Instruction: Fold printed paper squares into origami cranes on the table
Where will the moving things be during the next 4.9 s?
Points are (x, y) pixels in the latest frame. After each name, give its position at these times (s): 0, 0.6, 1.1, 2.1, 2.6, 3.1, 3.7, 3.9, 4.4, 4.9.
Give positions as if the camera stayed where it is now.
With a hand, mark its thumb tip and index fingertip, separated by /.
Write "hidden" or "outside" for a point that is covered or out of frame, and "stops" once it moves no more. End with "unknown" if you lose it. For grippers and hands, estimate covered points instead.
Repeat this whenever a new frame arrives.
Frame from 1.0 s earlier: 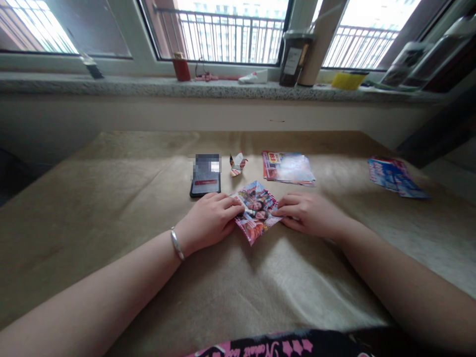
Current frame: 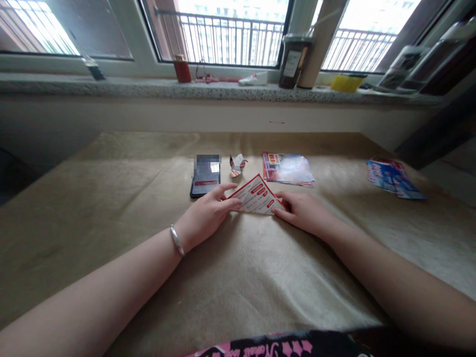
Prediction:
colorful printed paper square: (257, 198) (255, 200) (255, 201) (254, 199) (256, 201) (255, 205) (248, 205) (249, 204) (249, 199) (249, 198)
right hand: (274, 210)/(270, 201) (271, 209)/(267, 196) (280, 208)/(269, 199) (282, 205)/(282, 207) (281, 212)/(281, 217) (277, 216)/(276, 219) (271, 219)/(269, 223) stops

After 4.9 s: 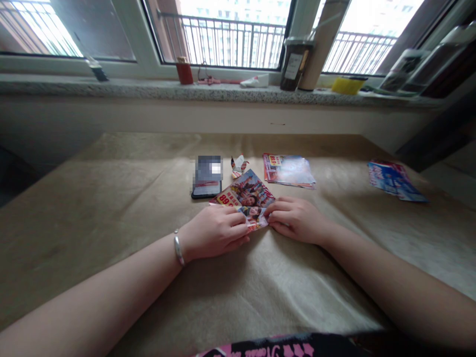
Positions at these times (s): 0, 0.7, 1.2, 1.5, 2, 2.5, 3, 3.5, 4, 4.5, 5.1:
left hand: (249, 239)/(243, 234) (240, 218)/(238, 220) (238, 213)/(235, 216) (237, 211)/(234, 214) (235, 209)/(231, 212) (234, 207)/(234, 205) (240, 222)/(240, 219) (239, 222)/(239, 217) (240, 221)/(241, 215) (244, 226)/(247, 212) (246, 228)/(249, 212)
right hand: (272, 223)/(269, 226) (271, 222)/(267, 224) (269, 219)/(260, 216) (268, 218)/(258, 216) (268, 216)/(255, 214) (267, 217)/(254, 213) (267, 215)/(253, 212) (267, 215)/(252, 211) (266, 215)/(251, 211) (266, 215)/(251, 210) (268, 214)/(264, 215)

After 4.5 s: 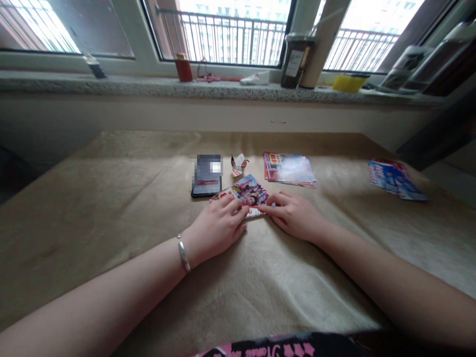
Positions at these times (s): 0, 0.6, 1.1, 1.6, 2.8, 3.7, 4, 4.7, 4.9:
left hand: (246, 225)/(249, 210) (249, 228)/(252, 210) stops
right hand: (269, 213)/(254, 209) (272, 213)/(267, 214) (279, 211)/(276, 214) (278, 212)/(276, 214) (269, 215)/(265, 217) (285, 211)/(279, 215) (284, 210)/(279, 213) (269, 215)/(263, 216) (269, 215)/(264, 216)

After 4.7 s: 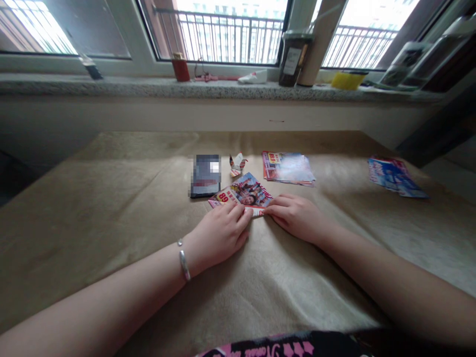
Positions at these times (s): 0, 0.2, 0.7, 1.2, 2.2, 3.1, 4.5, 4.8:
right hand: (271, 215)/(264, 216) (270, 214)/(265, 216) (274, 213)/(267, 216) (275, 214)/(269, 216) (273, 214)/(269, 217) (285, 210)/(282, 215) (292, 208)/(289, 212) (281, 206)/(281, 202)

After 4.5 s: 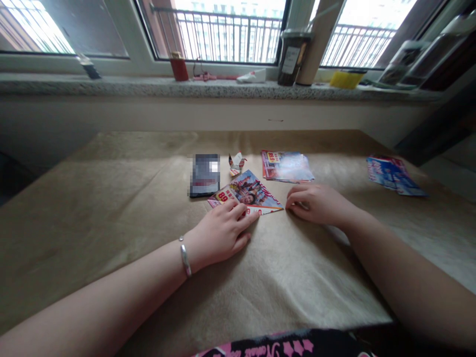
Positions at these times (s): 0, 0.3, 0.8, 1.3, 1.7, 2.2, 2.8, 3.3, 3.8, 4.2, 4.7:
right hand: (292, 207)/(289, 210) (281, 204)/(280, 200) (286, 205)/(280, 200) (279, 209)/(273, 210) (273, 214)/(264, 218) (270, 215)/(262, 218) (272, 215)/(262, 218) (269, 218)/(259, 217) (272, 218)/(260, 220) stops

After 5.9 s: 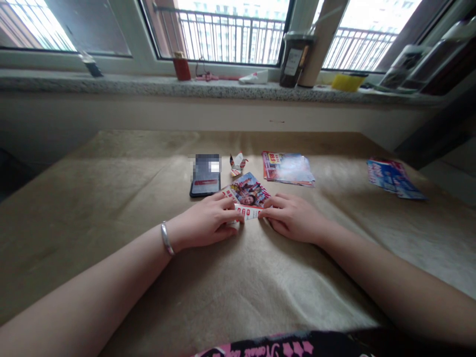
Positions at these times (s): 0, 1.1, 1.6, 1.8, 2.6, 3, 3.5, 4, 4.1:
colorful printed paper square: (248, 198) (250, 198) (252, 197) (256, 196) (264, 210) (262, 210) (255, 206) stops
left hand: (236, 229)/(244, 224) (231, 220)/(229, 226) (233, 220)/(244, 218) (238, 227)/(250, 220) (237, 224)/(246, 235) (236, 218)/(242, 220) (238, 219)/(246, 203) (239, 219)/(250, 211) (240, 220)/(250, 214)
right hand: (269, 218)/(259, 218) (294, 212)/(285, 218) (293, 202)/(287, 206) (285, 202)/(274, 195) (282, 202)/(270, 190) (282, 202)/(274, 200) (284, 210)/(270, 205) (278, 215)/(270, 217) (278, 216)/(270, 219)

